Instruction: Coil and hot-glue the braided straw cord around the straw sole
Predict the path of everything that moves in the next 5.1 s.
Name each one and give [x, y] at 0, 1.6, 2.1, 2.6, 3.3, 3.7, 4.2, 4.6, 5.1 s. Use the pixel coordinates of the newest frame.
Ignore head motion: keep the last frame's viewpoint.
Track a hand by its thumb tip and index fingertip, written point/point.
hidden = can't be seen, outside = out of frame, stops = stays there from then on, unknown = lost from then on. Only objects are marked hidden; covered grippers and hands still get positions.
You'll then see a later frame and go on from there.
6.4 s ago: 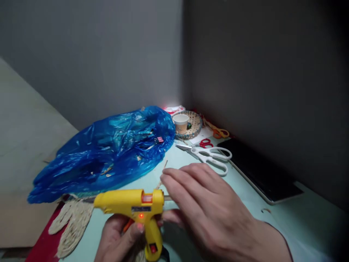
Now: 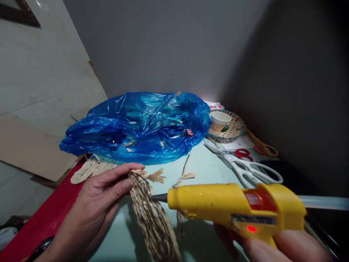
oval coiled straw sole: [154, 222] [161, 223] [160, 220] [157, 213] [166, 233] [171, 254] [179, 242] [180, 237] [179, 237]
left hand: [141, 173]/[139, 166] [145, 179]/[146, 168] [144, 180]/[143, 168] [137, 174]/[142, 167] [150, 188]/[157, 180] [158, 202]/[165, 193] [167, 201]/[170, 195] [167, 202]/[170, 196] [173, 205]/[170, 198]

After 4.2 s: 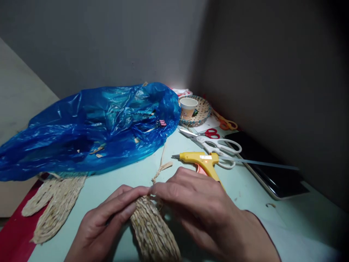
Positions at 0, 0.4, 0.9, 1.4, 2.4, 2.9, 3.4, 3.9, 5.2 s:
oval coiled straw sole: [153, 233] [156, 227] [155, 228] [154, 228] [153, 226] [152, 223] [148, 236] [144, 219] [151, 234]
left hand: [141, 198]/[145, 190] [143, 198]/[147, 191] [148, 199]/[147, 193] [140, 196]/[142, 191] [140, 192]/[144, 184] [139, 192]/[142, 185] [139, 195]/[146, 192] [135, 197]/[139, 189] [139, 207]/[150, 205]
right hand: [168, 204]/[150, 204] [166, 200]/[157, 200] [169, 194]/[158, 203] [166, 196]/[155, 207] [163, 200]/[156, 208] [164, 200]/[149, 203] [160, 222]/[150, 210] [166, 203]/[155, 192] [167, 225]/[161, 229]

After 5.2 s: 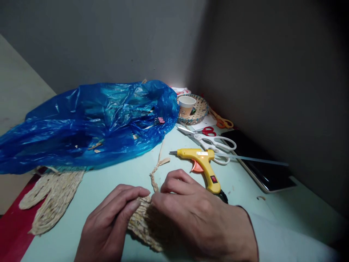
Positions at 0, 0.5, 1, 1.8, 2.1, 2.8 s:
oval coiled straw sole: [149, 223] [145, 214] [149, 212] [145, 201] [142, 198] [148, 209]
left hand: [138, 199]/[149, 197] [131, 195]/[134, 179] [137, 193]/[146, 190] [135, 185]/[139, 186] [134, 186]/[137, 187] [141, 193]/[145, 184]
right hand: [165, 213]/[159, 218] [174, 215]/[155, 202] [170, 209]/[154, 203] [159, 194]/[141, 191] [160, 192]/[144, 185] [158, 195]/[149, 177]

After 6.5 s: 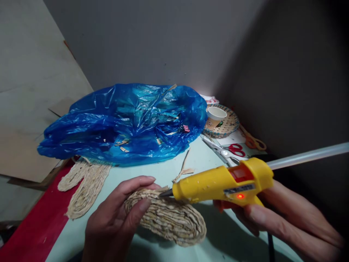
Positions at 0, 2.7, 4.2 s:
oval coiled straw sole: [165, 216] hidden [170, 227]
right hand: [248, 207]/[230, 184] [245, 208]/[236, 202] [184, 210]/[175, 204]

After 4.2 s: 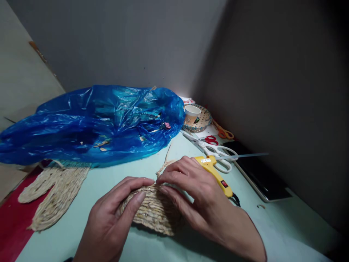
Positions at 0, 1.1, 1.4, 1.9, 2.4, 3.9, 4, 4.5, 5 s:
oval coiled straw sole: [151, 209] [147, 214] [146, 211] [148, 199] [152, 206] [178, 169] [178, 171] [170, 174] [167, 171]
left hand: [146, 190]/[152, 184] [143, 189]/[143, 180] [142, 186]/[141, 177] [140, 183]/[139, 172] [140, 184]/[141, 178] [161, 172]/[158, 167] [165, 176]/[160, 171] [163, 181]/[156, 172] [158, 176]/[158, 159]
right hand: [162, 189]/[155, 187] [163, 203]/[161, 204] [161, 203]/[154, 201] [161, 198]/[153, 191] [165, 196]/[156, 192] [186, 187]/[170, 168] [184, 187]/[171, 173] [178, 186]/[181, 190] [178, 183]/[190, 192]

